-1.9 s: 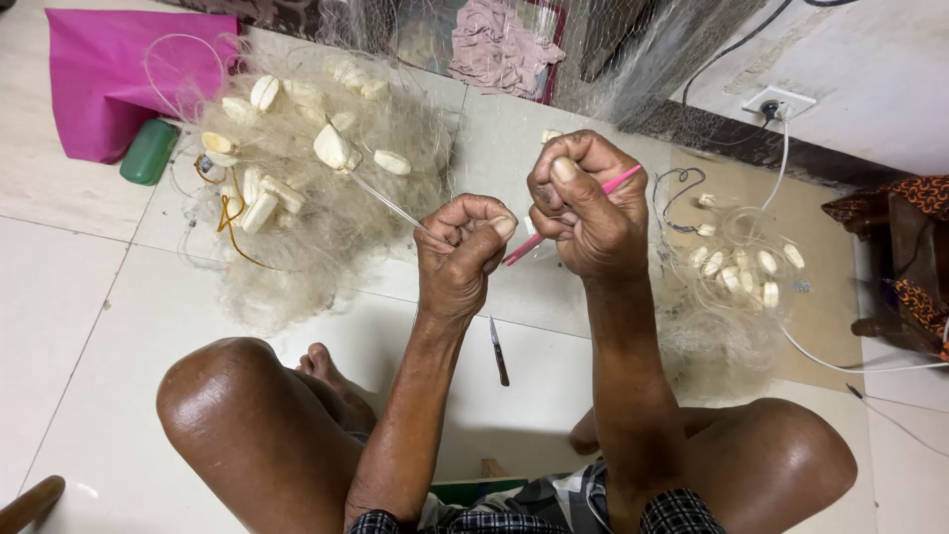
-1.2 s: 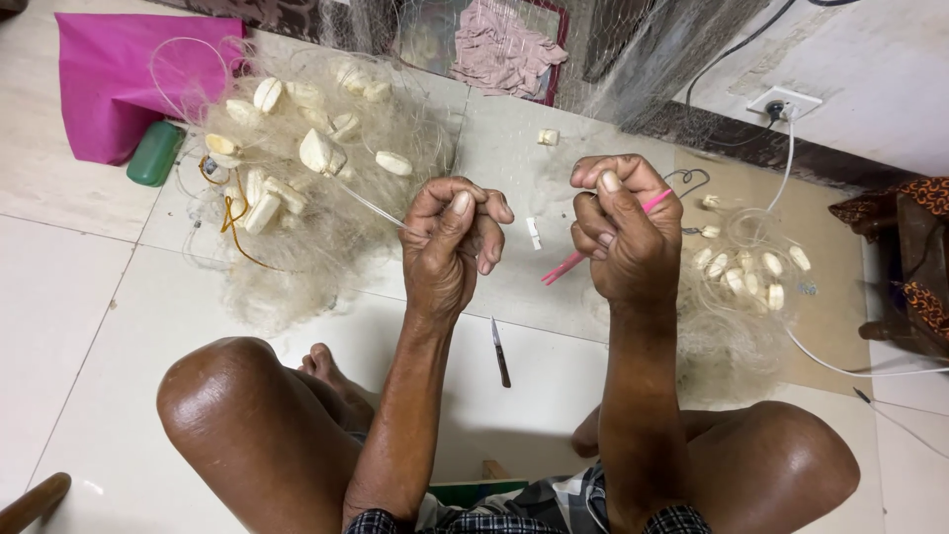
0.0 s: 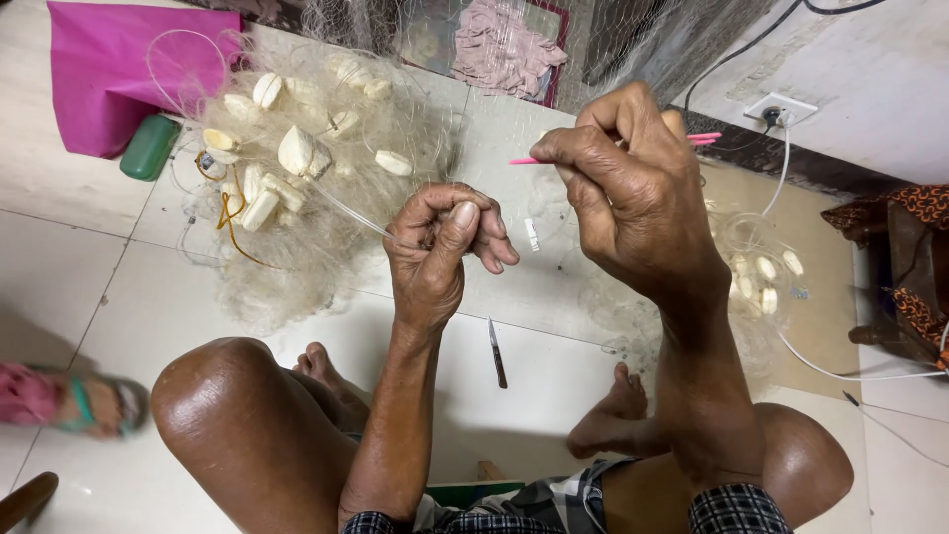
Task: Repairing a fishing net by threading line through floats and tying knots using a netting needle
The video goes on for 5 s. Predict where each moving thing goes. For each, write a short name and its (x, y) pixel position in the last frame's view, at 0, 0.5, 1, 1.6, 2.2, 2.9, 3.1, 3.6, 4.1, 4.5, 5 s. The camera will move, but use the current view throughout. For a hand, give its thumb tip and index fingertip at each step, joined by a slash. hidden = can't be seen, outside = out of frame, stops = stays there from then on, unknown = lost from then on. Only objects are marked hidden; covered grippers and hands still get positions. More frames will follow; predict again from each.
pink netting needle: (615, 150) (620, 139) (596, 158) (527, 196) (664, 287) (730, 357) (789, 361) (754, 341) (636, 362) (484, 411) (526, 338)
clear nylon fishing line: (371, 224) (375, 225) (392, 220) (408, 217) (372, 210) (353, 210) (351, 210) (345, 206) (347, 202) (348, 201) (357, 200)
left hand: (470, 208)/(485, 209) (481, 215)/(493, 214) (491, 219)/(506, 219) (503, 229)/(499, 224) (454, 198)/(468, 198) (430, 198)/(443, 202) (428, 198)/(440, 204) (425, 192)/(437, 194) (429, 189)/(443, 185) (440, 200)/(444, 190) (467, 216)/(458, 195)
right hand: (564, 153)/(536, 151) (555, 153)/(549, 157) (549, 177)/(543, 165) (455, 241)/(483, 247) (702, 256)/(683, 253) (721, 367)/(695, 345) (857, 372)/(826, 371) (758, 291)/(744, 301) (595, 369)/(611, 390) (456, 435)/(486, 431) (485, 363)/(473, 339)

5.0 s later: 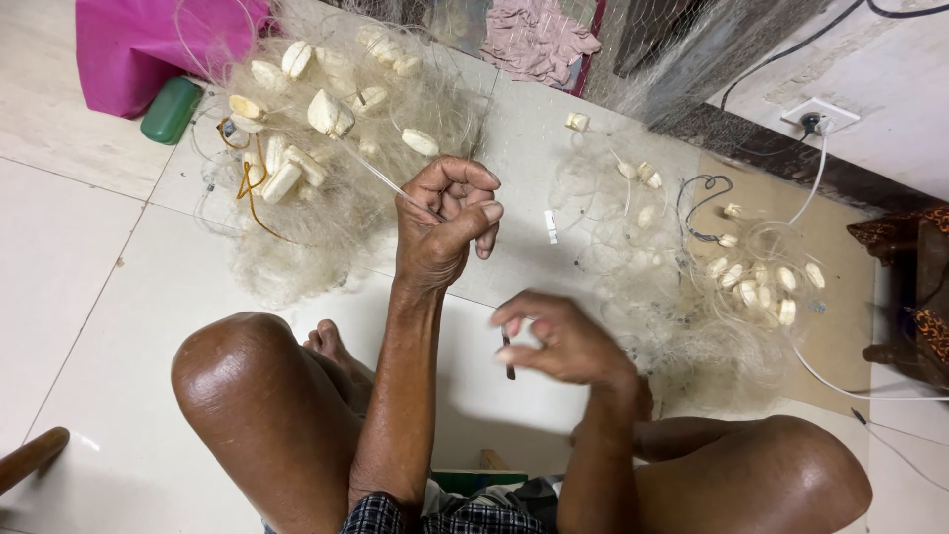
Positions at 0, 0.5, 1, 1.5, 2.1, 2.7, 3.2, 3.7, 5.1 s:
pink netting needle: (550, 336) (594, 272) (619, 295) (602, 298) (572, 297) (587, 295) (641, 265) (635, 255) (575, 343)
clear nylon fishing line: (389, 182) (454, 192) (451, 184) (437, 182) (439, 176) (416, 179) (409, 184) (405, 179) (416, 179)
left hand: (501, 206)/(492, 184) (547, 241)/(549, 214) (534, 211)/(535, 202) (489, 177)/(493, 170) (480, 172)/(486, 161) (450, 175)/(459, 164) (481, 192)/(492, 186) (471, 186)/(484, 179) (481, 193)/(501, 180)
right hand: (504, 357)/(493, 333) (580, 220)/(570, 185) (601, 257)/(602, 256) (592, 254)/(589, 254) (557, 253)/(557, 251) (586, 244)/(597, 218) (576, 221)/(595, 196) (561, 214)/(563, 213) (517, 311)/(516, 317)

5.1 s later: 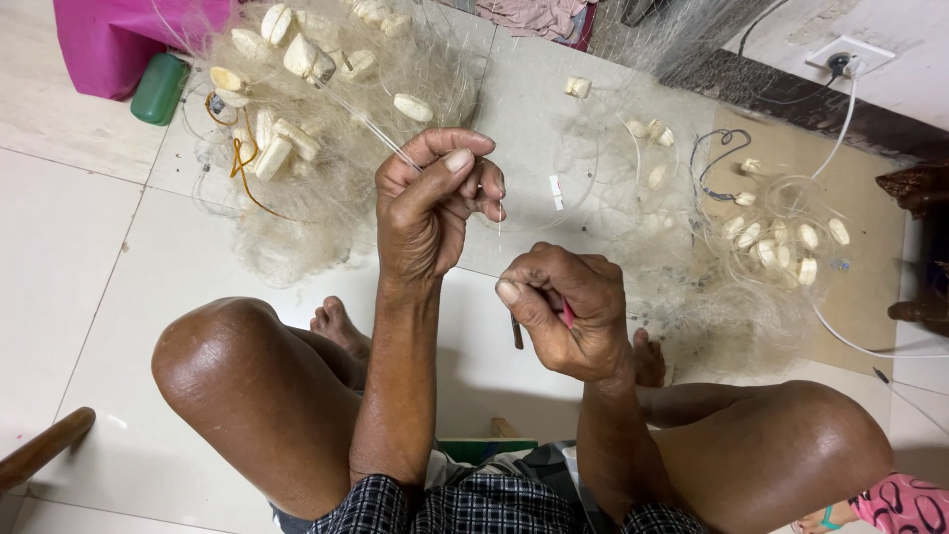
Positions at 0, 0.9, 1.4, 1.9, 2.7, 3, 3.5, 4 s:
pink netting needle: (566, 313) (518, 338) (454, 341) (467, 346) (432, 341) (410, 340) (671, 140) (559, 153)
left hand: (464, 158)/(486, 142) (466, 166)/(484, 143) (452, 165)/(464, 142) (455, 169)/(467, 143) (483, 171)/(471, 145) (485, 165)/(474, 146) (461, 143)/(458, 136) (463, 144)/(460, 139)
right hand: (504, 282)/(504, 288) (455, 303)/(450, 303) (391, 304)/(393, 312) (402, 310)/(402, 318) (377, 302)/(378, 313) (365, 300)/(371, 311) (621, 74)/(615, 81) (558, 149)/(543, 157)

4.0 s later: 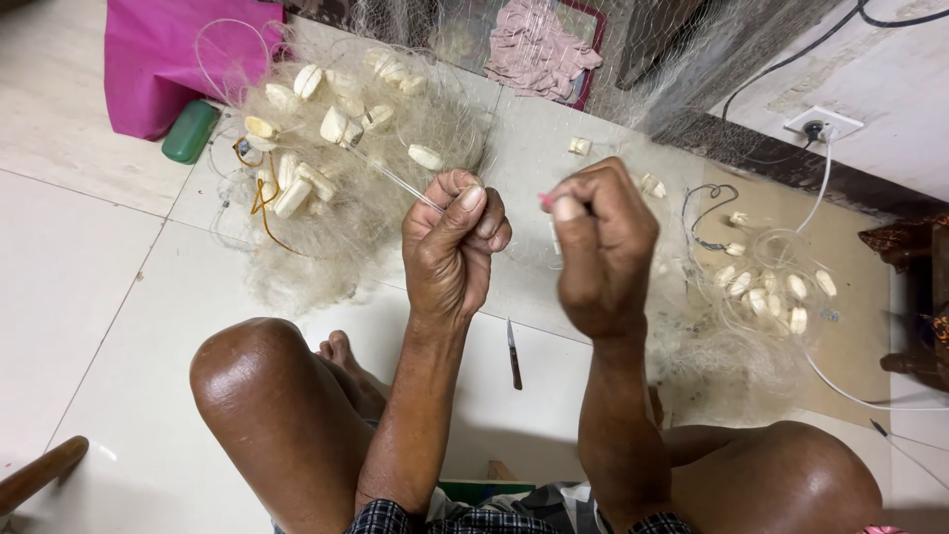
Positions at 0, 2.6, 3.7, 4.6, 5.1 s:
pink netting needle: (564, 203) (424, 375) (594, 252) (828, 306) (804, 339)
clear nylon fishing line: (406, 185) (434, 194) (421, 182) (417, 174) (418, 174)
left hand: (479, 193)/(475, 188) (527, 218)/(525, 213) (519, 204)/(517, 207) (502, 201)/(499, 201) (501, 205)/(500, 202)
right hand: (563, 200)/(549, 206) (368, 423)/(356, 416) (542, 263)/(545, 266) outside/(933, 298) (838, 306)/(816, 308)

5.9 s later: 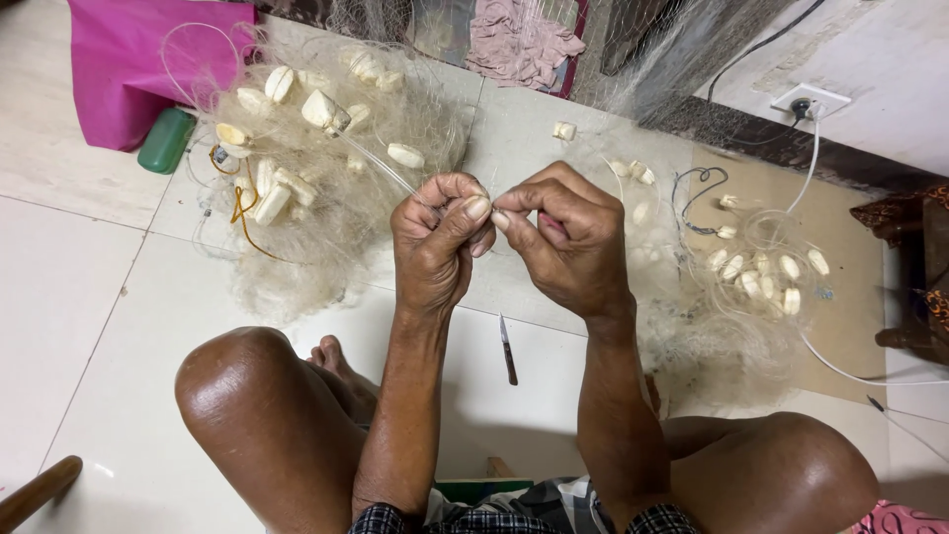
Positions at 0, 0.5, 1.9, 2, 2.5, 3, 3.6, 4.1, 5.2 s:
pink netting needle: (552, 225) hidden (561, 297) (574, 296) (591, 316) (557, 321) (546, 331) (547, 335) (596, 340)
clear nylon fishing line: (396, 177) (405, 174) (406, 179) (408, 182) (424, 190) (417, 195) (417, 197) (410, 197) (380, 197)
left hand: (483, 203)/(479, 196) (491, 205)/(486, 199) (483, 200)/(487, 195) (475, 193)/(488, 192) (473, 200)/(496, 193) (458, 204)/(473, 176) (481, 215)/(501, 203) (490, 213)/(505, 208) (478, 201)/(482, 188)
right hand: (497, 212)/(500, 194) (535, 255)/(527, 256) (543, 275)/(539, 279) (560, 273)/(556, 275) (565, 297)/(559, 299) (522, 300)/(512, 309) (521, 305)/(511, 312) (508, 307)/(498, 318) (562, 311)/(558, 316)

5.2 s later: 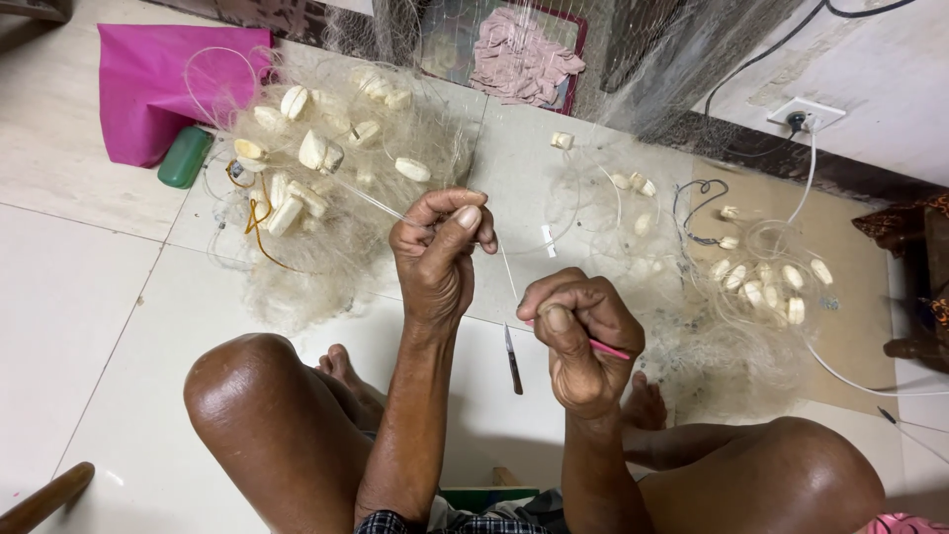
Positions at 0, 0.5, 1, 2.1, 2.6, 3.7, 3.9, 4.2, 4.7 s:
pink netting needle: (586, 340) (558, 355) (525, 352) (531, 219) (527, 215) (431, 366) (674, 315) (778, 298) (690, 260)
clear nylon fishing line: (381, 206) (385, 210) (383, 214) (394, 209) (412, 204) (415, 199) (405, 198) (398, 198) (410, 192)
left hand: (474, 211)/(478, 198) (483, 212)/(474, 194) (481, 211)/(476, 204) (475, 214)/(469, 211) (492, 223)/(488, 217) (497, 207)/(494, 207) (491, 209)/(486, 207) (477, 207)/(473, 207) (499, 209)/(492, 206)
right hand: (553, 313)/(549, 317) (512, 320)/(507, 328) (472, 315)/(465, 322) (515, 202)/(508, 196) (523, 198)/(528, 188) (410, 405)/(417, 416) (709, 319)/(704, 318) (825, 274)/(813, 277) (674, 231)/(678, 227)

